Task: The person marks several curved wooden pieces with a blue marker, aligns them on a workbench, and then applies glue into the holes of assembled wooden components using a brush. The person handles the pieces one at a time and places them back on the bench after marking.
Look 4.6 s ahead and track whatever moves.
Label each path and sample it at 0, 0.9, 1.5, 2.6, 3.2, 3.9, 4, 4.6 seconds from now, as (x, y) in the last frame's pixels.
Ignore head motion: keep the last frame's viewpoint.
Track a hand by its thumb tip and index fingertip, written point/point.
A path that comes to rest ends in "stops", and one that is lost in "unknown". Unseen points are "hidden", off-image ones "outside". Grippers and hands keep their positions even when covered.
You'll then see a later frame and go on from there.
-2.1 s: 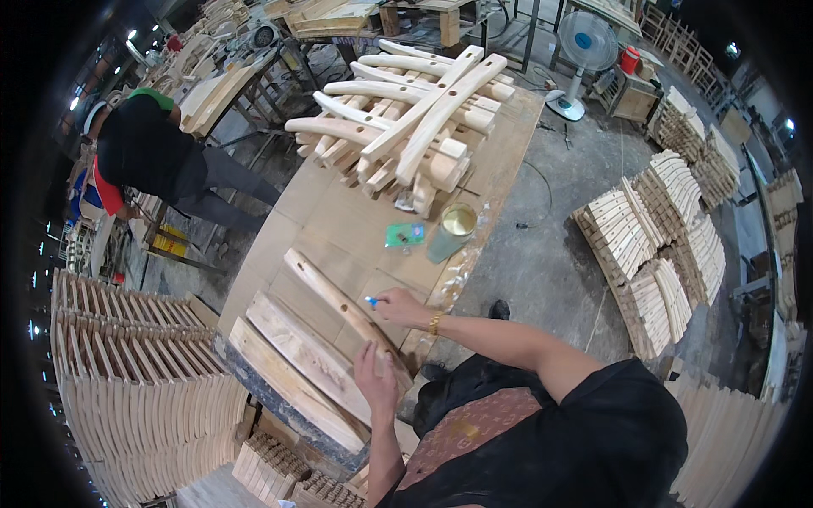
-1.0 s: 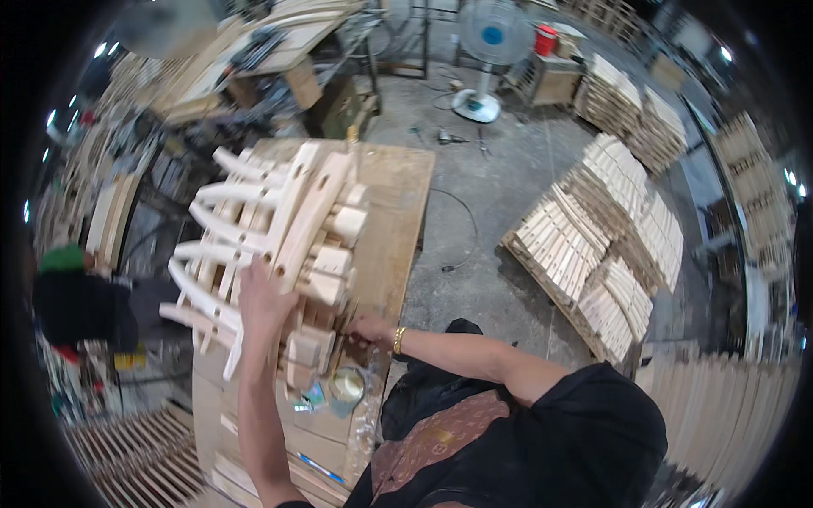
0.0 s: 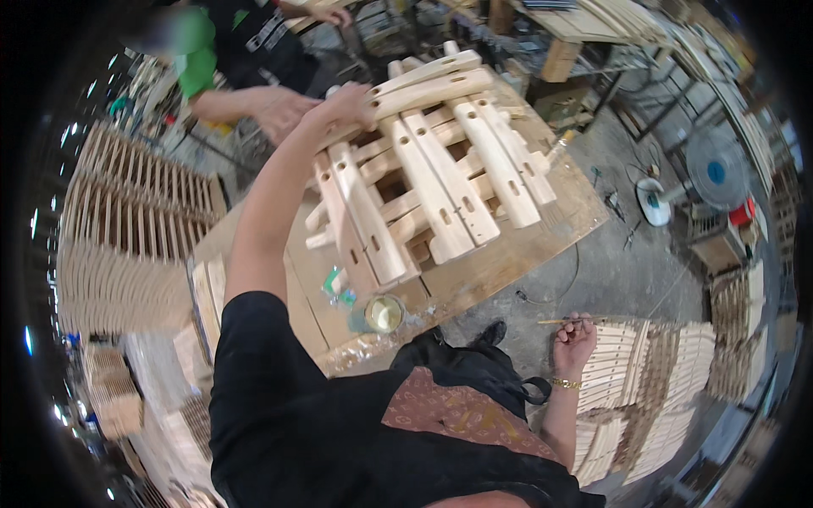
glue cup with green handle: (381, 314) (394, 317) (474, 234) (471, 174) (475, 181) (498, 182) (499, 182) (459, 184)
thin wooden glue brush: (565, 321) (467, 296) (579, 192) (579, 132) (559, 135) (566, 128) (563, 133) (567, 146)
left hand: (370, 129)/(372, 89) (373, 337)/(365, 324) (435, 260)/(443, 263) (443, 195)/(450, 202) (446, 200)/(454, 208) (469, 197)/(474, 204) (470, 196)/(474, 204) (433, 206)/(440, 213)
right hand: (587, 319)/(584, 315) (487, 289)/(488, 283) (555, 200)/(560, 195) (562, 152)/(568, 147) (545, 156)/(555, 148) (560, 135)/(565, 135) (561, 137)/(562, 138) (550, 168)/(554, 158)

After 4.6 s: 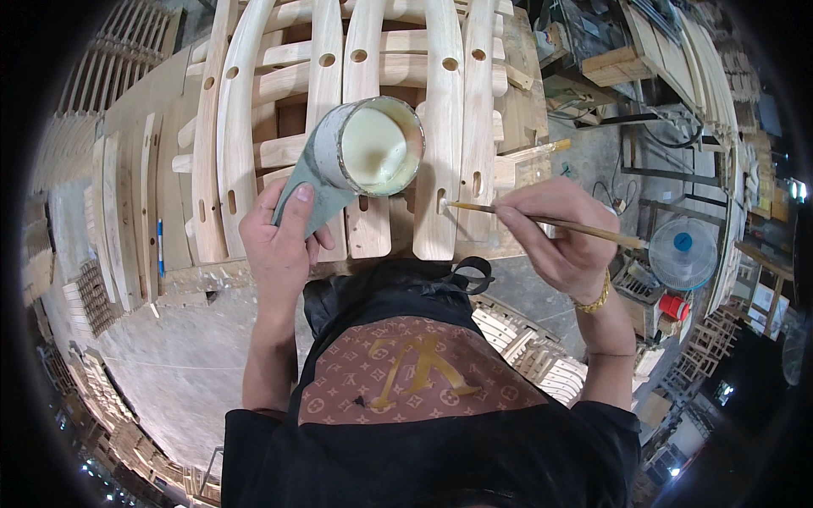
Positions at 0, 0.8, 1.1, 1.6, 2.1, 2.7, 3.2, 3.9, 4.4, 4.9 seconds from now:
glue cup with green handle: (363, 151) (373, 150) (386, 153) (401, 147) (387, 129) (383, 132) (395, 121) (393, 120) (385, 128) (374, 126)
thin wooden glue brush: (546, 221) (503, 209) (565, 191) (523, 145) (541, 32) (493, 30) (512, 91) (543, 81) (531, 30) (525, 24)
left hand: (306, 181)/(319, 186) (315, 179)/(328, 185) (325, 178)/(337, 183) (338, 171)/(349, 177) (328, 156)/(341, 162) (322, 159)/(338, 166) (334, 148)/(346, 157) (329, 150)/(344, 157) (321, 158)/(336, 164) (311, 156)/(326, 162)
right hand: (502, 211)/(516, 205) (467, 210)/(481, 212) (514, 176)/(530, 172) (545, 133)/(542, 129) (512, 28)/(522, 32) (466, 39)/(483, 36) (517, 70)/(521, 78) (571, 81)/(570, 77) (505, 30)/(522, 31) (504, 25)/(523, 24)

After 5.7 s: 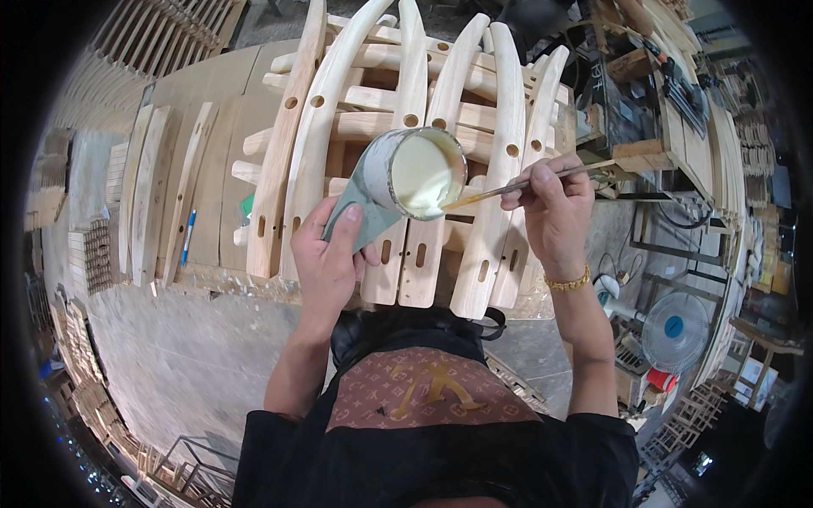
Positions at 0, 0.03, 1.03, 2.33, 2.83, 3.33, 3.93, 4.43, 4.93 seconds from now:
glue cup with green handle: (410, 175) (409, 174) (375, 173) (371, 168) (357, 182) (353, 182) (380, 187) (359, 188) (367, 192)
thin wooden glue brush: (527, 183) (527, 183) (485, 95) (516, 107) (442, 80) (434, 75) (506, 187) (520, 261) (472, 271)
left hand: (355, 203)/(369, 201) (355, 202)/(369, 200) (324, 204)/(341, 208) (325, 207)/(340, 212) (310, 227)/(325, 226) (305, 226)/(323, 226) (324, 233)/(341, 225) (310, 232)/(327, 233) (318, 236)/(335, 230)
right hand: (542, 165)/(543, 168) (542, 168)/(542, 169) (460, 94)/(471, 94) (519, 96)/(521, 93) (421, 89)/(442, 86) (414, 84)/(436, 79) (528, 170)/(526, 173) (497, 251)/(506, 250) (443, 260)/(460, 267)

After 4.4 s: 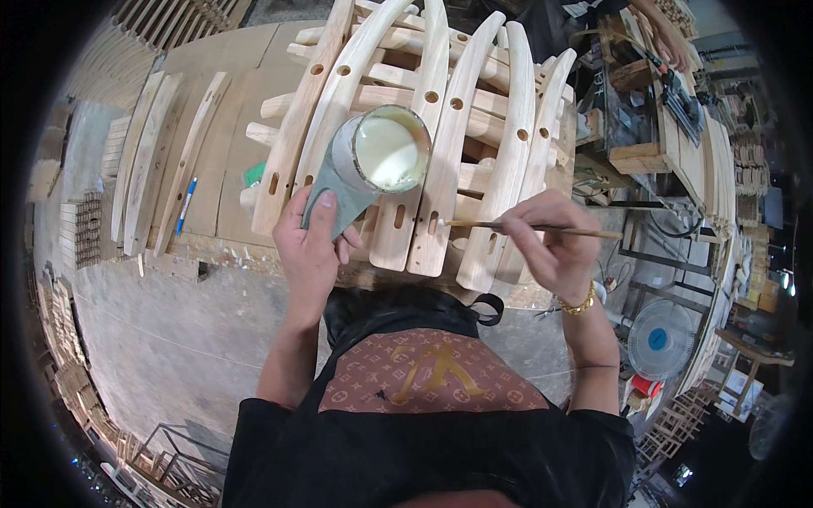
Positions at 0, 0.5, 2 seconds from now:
glue cup with green handle: (380, 152) (388, 156) (318, 166)
thin wooden glue brush: (533, 227) (487, 236) (486, 205)
left hand: (327, 190)/(342, 195) (336, 193)/(350, 193) (273, 214)/(289, 211)
right hand: (512, 217)/(521, 215) (458, 225)/(477, 230) (456, 206)/(471, 201)

